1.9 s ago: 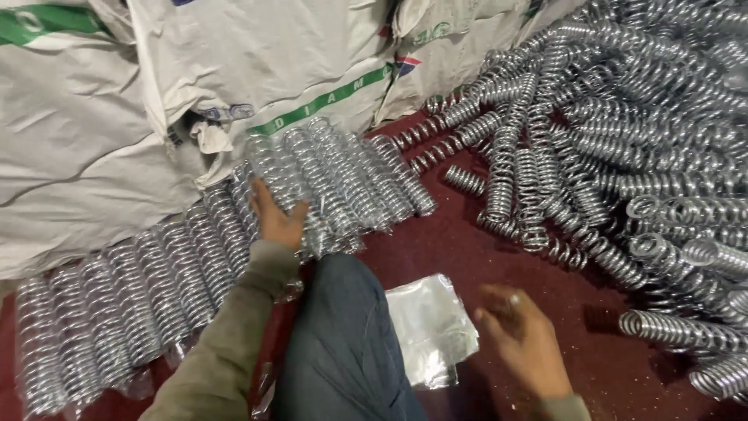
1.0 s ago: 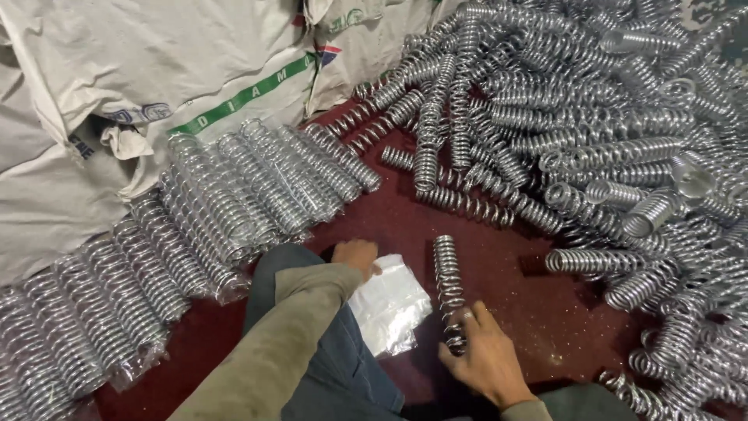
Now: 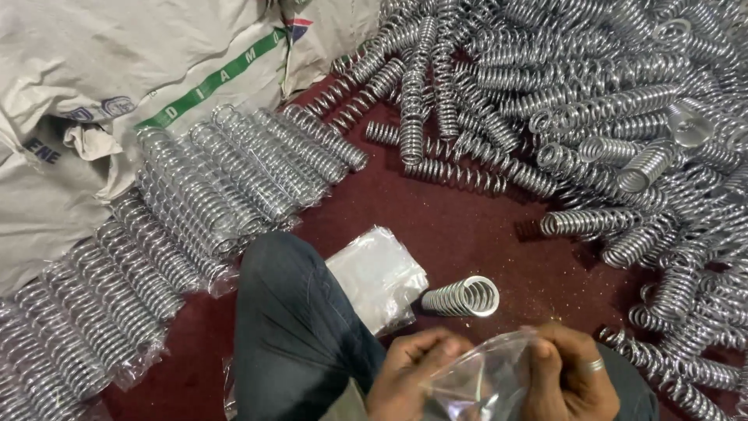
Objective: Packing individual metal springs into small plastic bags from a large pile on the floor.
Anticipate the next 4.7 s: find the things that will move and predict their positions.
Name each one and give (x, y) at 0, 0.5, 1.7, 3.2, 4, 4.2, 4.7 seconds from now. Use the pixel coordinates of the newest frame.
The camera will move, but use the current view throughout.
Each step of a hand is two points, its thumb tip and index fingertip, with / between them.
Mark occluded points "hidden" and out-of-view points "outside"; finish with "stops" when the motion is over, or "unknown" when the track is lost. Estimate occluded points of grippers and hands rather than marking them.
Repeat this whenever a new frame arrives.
metal coil spring: (462, 298) (462, 298) (461, 286) (174, 98) (207, 159) (214, 166) (214, 166)
clear plastic bag: (482, 380) (428, 379) (466, 278) (174, 98) (207, 159) (214, 166) (214, 166)
metal coil spring: (593, 222) (593, 222) (593, 222) (593, 222) (593, 222) (593, 224) (561, 285)
left hand: (456, 347)/(473, 368) (449, 308)/(451, 331) (451, 318)/(441, 292) (232, 131)/(145, 83) (241, 165)/(192, 129) (277, 183)/(264, 153) (367, 262)/(344, 243)
right hand: (530, 337)/(525, 336) (486, 349)/(479, 353) (435, 328)/(446, 295) (436, 329)/(442, 292) (493, 305)/(492, 290) (552, 231)/(561, 236) (522, 285)/(535, 280)

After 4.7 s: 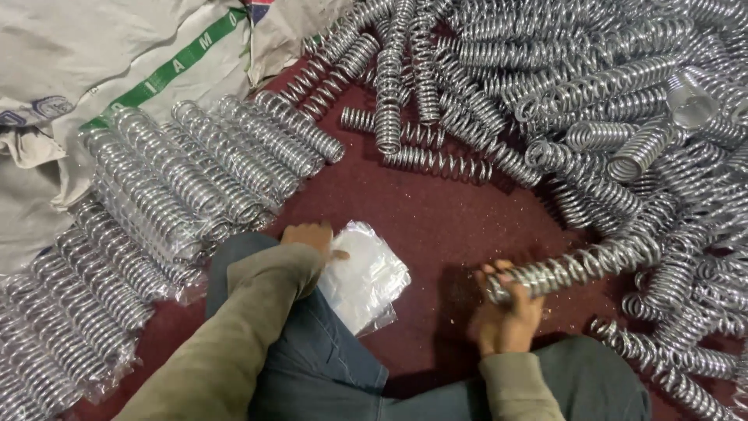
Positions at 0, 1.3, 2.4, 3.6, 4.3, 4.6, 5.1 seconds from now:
metal coil spring: (549, 276) (444, 312) (453, 301) (429, 308) (411, 347) (251, 139) (204, 151)
clear plastic bag: (356, 269) outside (495, 372) (429, 306) (411, 346) (251, 139) (204, 151)
metal coil spring: (438, 164) (438, 164) (438, 164) (438, 164) (438, 164) (438, 164) (428, 180)
left hand: (349, 255)/(325, 236) (399, 410)/(423, 413) (442, 272)/(447, 286) (437, 383)/(411, 308) (431, 378)/(427, 343) (276, 205)/(287, 169) (343, 259)/(335, 234)
right hand: (508, 278)/(521, 272) (488, 370)/(483, 366) (473, 283)/(467, 287) (441, 359)/(438, 316) (444, 376)/(449, 344) (476, 260)/(482, 249) (458, 199)/(473, 214)

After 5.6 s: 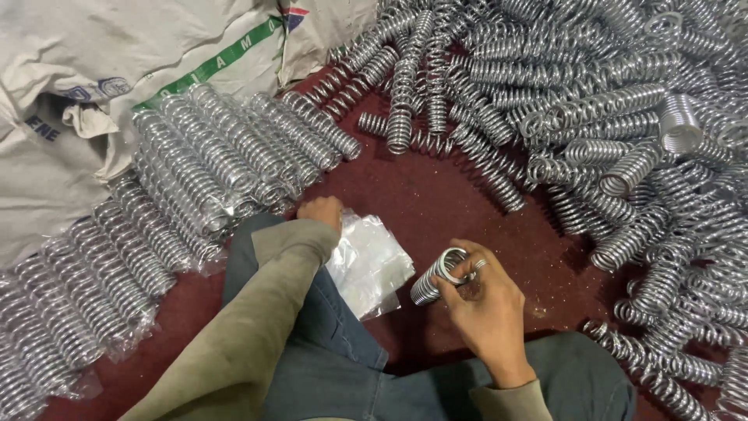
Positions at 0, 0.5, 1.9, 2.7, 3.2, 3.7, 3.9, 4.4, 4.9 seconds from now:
metal coil spring: (442, 275) (446, 286) (455, 288) (436, 304) (429, 344) (290, 112) (284, 119) (285, 126) (285, 126)
clear plastic bag: (354, 240) (419, 332) (450, 282) (429, 299) (425, 343) (290, 112) (284, 119) (285, 126) (285, 126)
metal coil spring: (493, 178) (493, 178) (493, 178) (493, 178) (493, 178) (493, 178) (499, 179) (477, 212) (510, 259)
left hand: (334, 214)/(341, 216) (415, 277)/(428, 269) (417, 282)/(417, 278) (444, 353)/(440, 292) (459, 367)/(457, 338) (315, 167)/(327, 129) (336, 180)/(321, 138) (350, 231)/(338, 218) (348, 216)/(337, 214)
right hand: (437, 278)/(461, 282) (472, 282)/(468, 287) (442, 298)/(445, 302) (460, 312)/(450, 299) (450, 343)/(445, 292) (509, 234)/(516, 227) (508, 203)/(517, 214) (499, 212)/(514, 224) (505, 278)/(567, 243)

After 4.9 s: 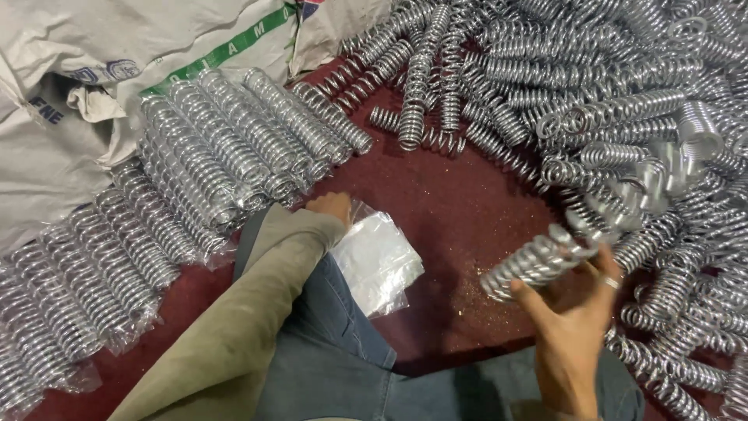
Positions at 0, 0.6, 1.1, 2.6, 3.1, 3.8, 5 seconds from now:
metal coil spring: (532, 263) (466, 277) (476, 279) (471, 285) (473, 267) (465, 348) (279, 108)
clear plastic bag: (360, 228) (407, 209) (439, 350) (493, 266) (478, 259) (465, 348) (279, 108)
left hand: (356, 212)/(344, 209) (393, 201)/(387, 199) (452, 341)/(455, 334) (434, 268)/(433, 275) (458, 304)/(450, 273) (479, 365)/(491, 346) (429, 144)/(391, 119)
right hand: (527, 283)/(592, 248) (447, 284)/(485, 250) (478, 339)/(491, 339) (473, 294)/(473, 275) (453, 318)/(462, 291) (476, 361)/(482, 345) (468, 368)/(472, 346)

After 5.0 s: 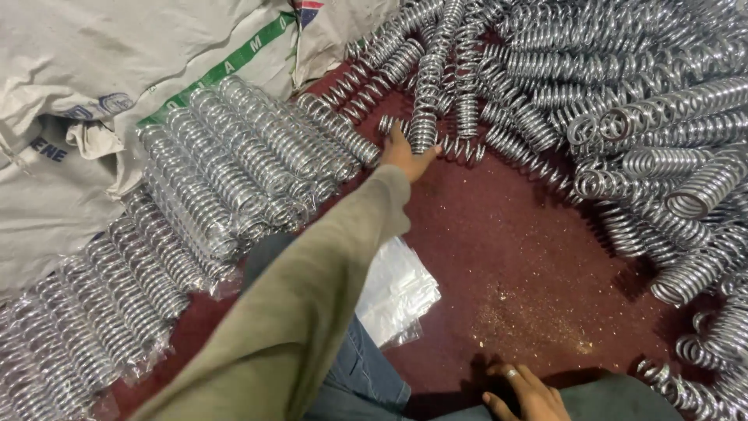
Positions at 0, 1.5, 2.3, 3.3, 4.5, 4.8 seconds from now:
metal coil spring: (424, 115) (468, 314) (464, 328) (465, 291) (437, 392) (444, 408)
clear plastic bag: hidden (369, 244) outside (458, 273) (437, 390) (444, 406)
left hand: (435, 151)/(394, 124) (350, 233)/(350, 232) (457, 393)/(460, 385) (421, 304)/(417, 309) (468, 387)/(470, 344) outside/(484, 412)
right hand: (484, 394)/(490, 369) (430, 321)/(442, 294) (486, 396)/(490, 408) (468, 308)/(468, 304) (446, 383)/(433, 371) (469, 413)/(473, 350)

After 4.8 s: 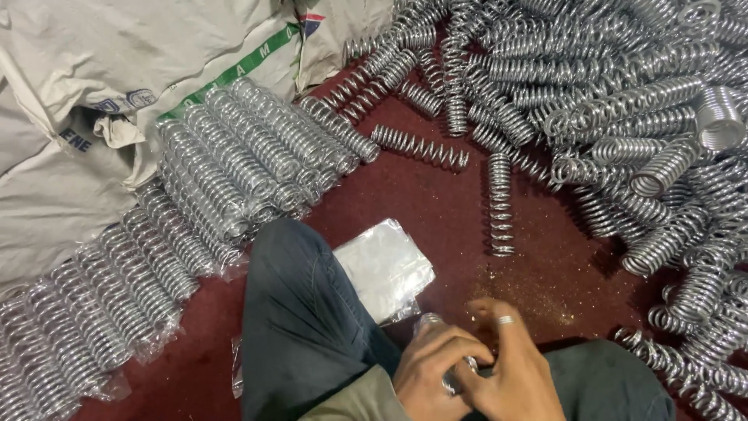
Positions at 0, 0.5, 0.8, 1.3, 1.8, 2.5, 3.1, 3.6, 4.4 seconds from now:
metal coil spring: (446, 357) (323, 241) (185, 127) (202, 145) stops
clear plastic bag: (446, 357) (323, 241) (185, 127) (202, 145) stops
metal coil spring: (500, 205) (500, 205) (500, 205) (485, 234) (454, 295) (461, 295) (461, 295) (460, 303) (450, 280)
clear plastic bag: hidden hidden hidden (377, 261) (364, 216) (457, 371) (452, 352) (454, 316) (451, 278)
left hand: (479, 373)/(482, 355) (333, 261)/(315, 213) (228, 148)/(159, 130) (365, 248)/(357, 228) (353, 220)/(361, 214) (460, 341)/(462, 333) (454, 285)/(458, 297) (416, 307)/(421, 298) (458, 321)/(440, 277)
right hand: (468, 366)/(470, 312) (378, 342)/(359, 315) (469, 259)/(468, 240) (455, 283)/(476, 257) (457, 265)/(465, 292) (470, 343)/(478, 346) (495, 306)/(490, 311) (455, 293)/(460, 283) (439, 342)/(460, 292)

